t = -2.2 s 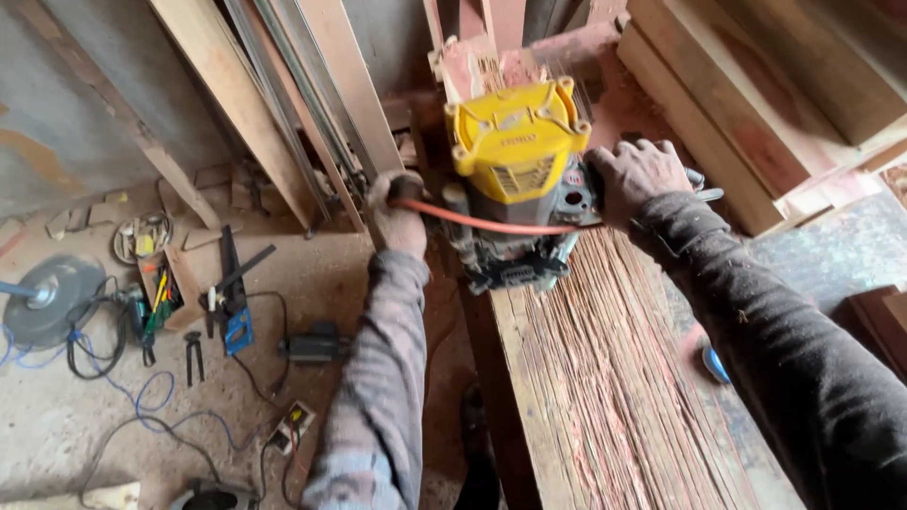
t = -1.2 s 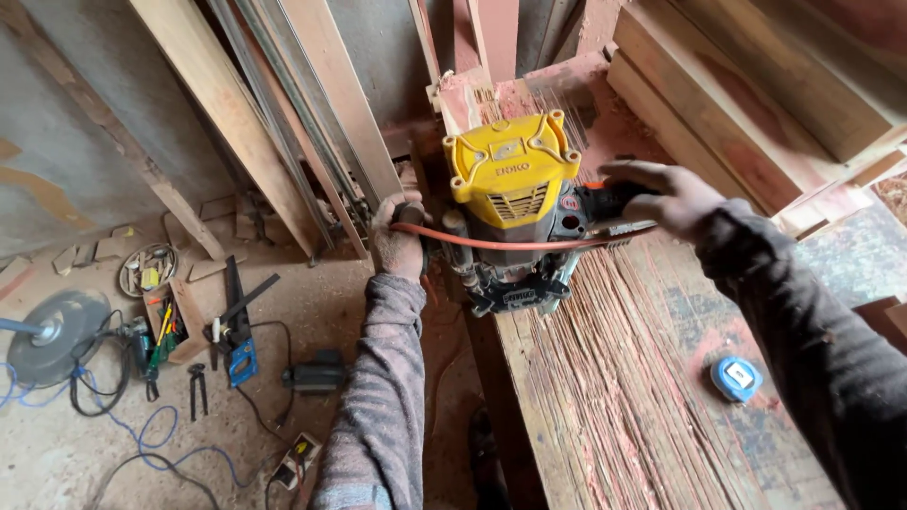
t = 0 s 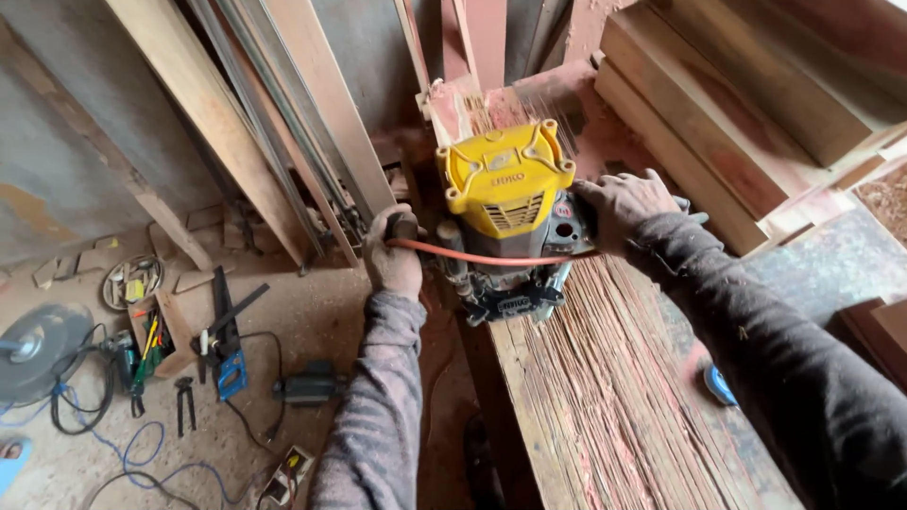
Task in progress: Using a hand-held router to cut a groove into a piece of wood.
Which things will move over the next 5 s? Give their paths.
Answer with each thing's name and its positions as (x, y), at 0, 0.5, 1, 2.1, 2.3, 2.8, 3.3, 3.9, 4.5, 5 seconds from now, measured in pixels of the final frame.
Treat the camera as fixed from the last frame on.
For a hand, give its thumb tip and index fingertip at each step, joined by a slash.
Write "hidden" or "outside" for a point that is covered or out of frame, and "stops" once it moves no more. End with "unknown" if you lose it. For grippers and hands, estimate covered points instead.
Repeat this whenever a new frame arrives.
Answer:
yellow and black plunge router: (507, 217) (504, 228) (507, 234) (507, 243) (503, 237) (502, 221) (501, 216) (513, 234) (516, 259) (516, 263)
left hand: (406, 221)/(408, 212) (408, 229)/(411, 233) (412, 235)/(416, 244) (415, 241)/(419, 250) (410, 238)/(415, 244) (406, 219)/(410, 223) (410, 216)/(416, 220) (416, 232)/(421, 238) (416, 256)/(421, 263) (414, 260)/(420, 269)
right hand: (587, 246)/(577, 202) (597, 243)/(593, 216) (597, 243)/(595, 226) (583, 262)/(591, 235) (584, 254)/(588, 233) (580, 226)/(580, 213) (580, 227)/(580, 208) (591, 238)/(589, 223) (595, 264)/(591, 244) (596, 265)/(595, 247)

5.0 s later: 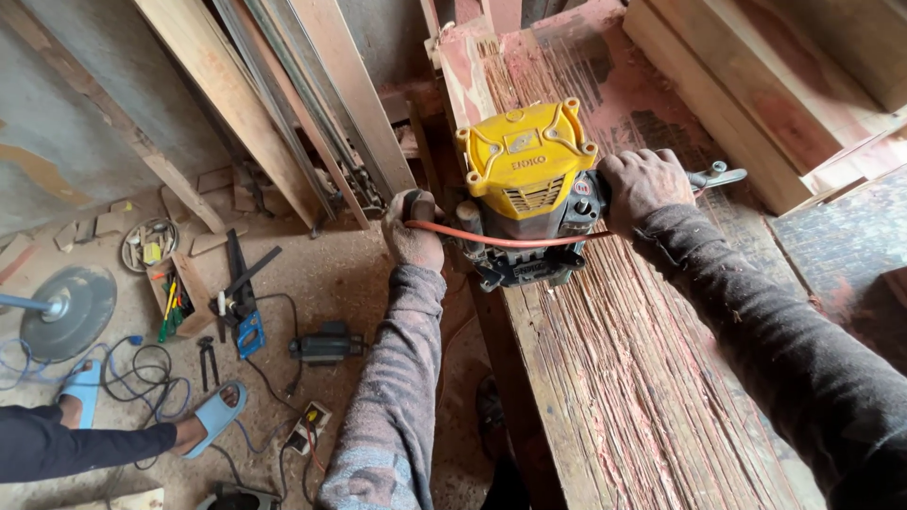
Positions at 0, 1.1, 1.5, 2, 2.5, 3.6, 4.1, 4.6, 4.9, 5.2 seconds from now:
yellow and black plunge router: (529, 197) (515, 144) (524, 152) (531, 175) (535, 177) (529, 174) (521, 188) (523, 183) (516, 155) (510, 140)
left hand: (424, 196)/(429, 206) (418, 148)/(422, 151) (423, 153)/(426, 157) (431, 176)/(432, 180) (430, 181)/(433, 185) (423, 173)/(426, 178) (420, 186)/(423, 188) (425, 181)/(428, 186) (417, 156)/(422, 160) (416, 145)/(420, 150)
right hand: (612, 197)/(611, 178) (592, 149)/(593, 133) (602, 154)/(599, 140) (608, 178)/(602, 157) (607, 183)/(602, 162) (610, 178)/(606, 158) (601, 192)/(600, 167) (604, 181)/(598, 162) (595, 157)/(590, 140) (586, 147)/(582, 128)

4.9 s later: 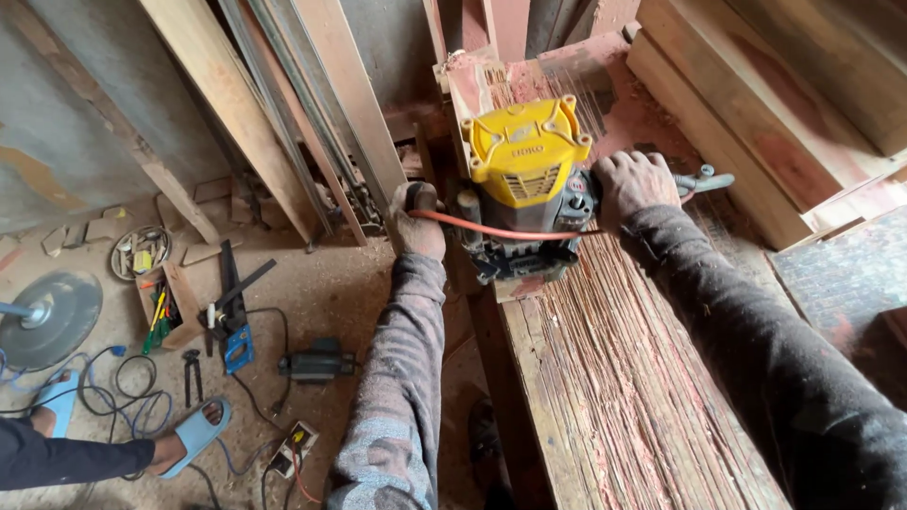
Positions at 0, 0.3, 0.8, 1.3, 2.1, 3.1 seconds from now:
yellow and black plunge router: (527, 191) (522, 175) (528, 181) (541, 211) (545, 230) (760, 344)
left hand: (426, 188)/(430, 191) (426, 176)/(429, 181) (428, 181)/(431, 189) (434, 210)/(433, 213) (440, 213)/(441, 213) (648, 293)/(619, 270)
right hand: (608, 197)/(602, 180) (599, 186)/(596, 167) (604, 183)/(601, 172) (614, 218)/(610, 194) (615, 225)/(613, 195) (840, 399)/(828, 365)

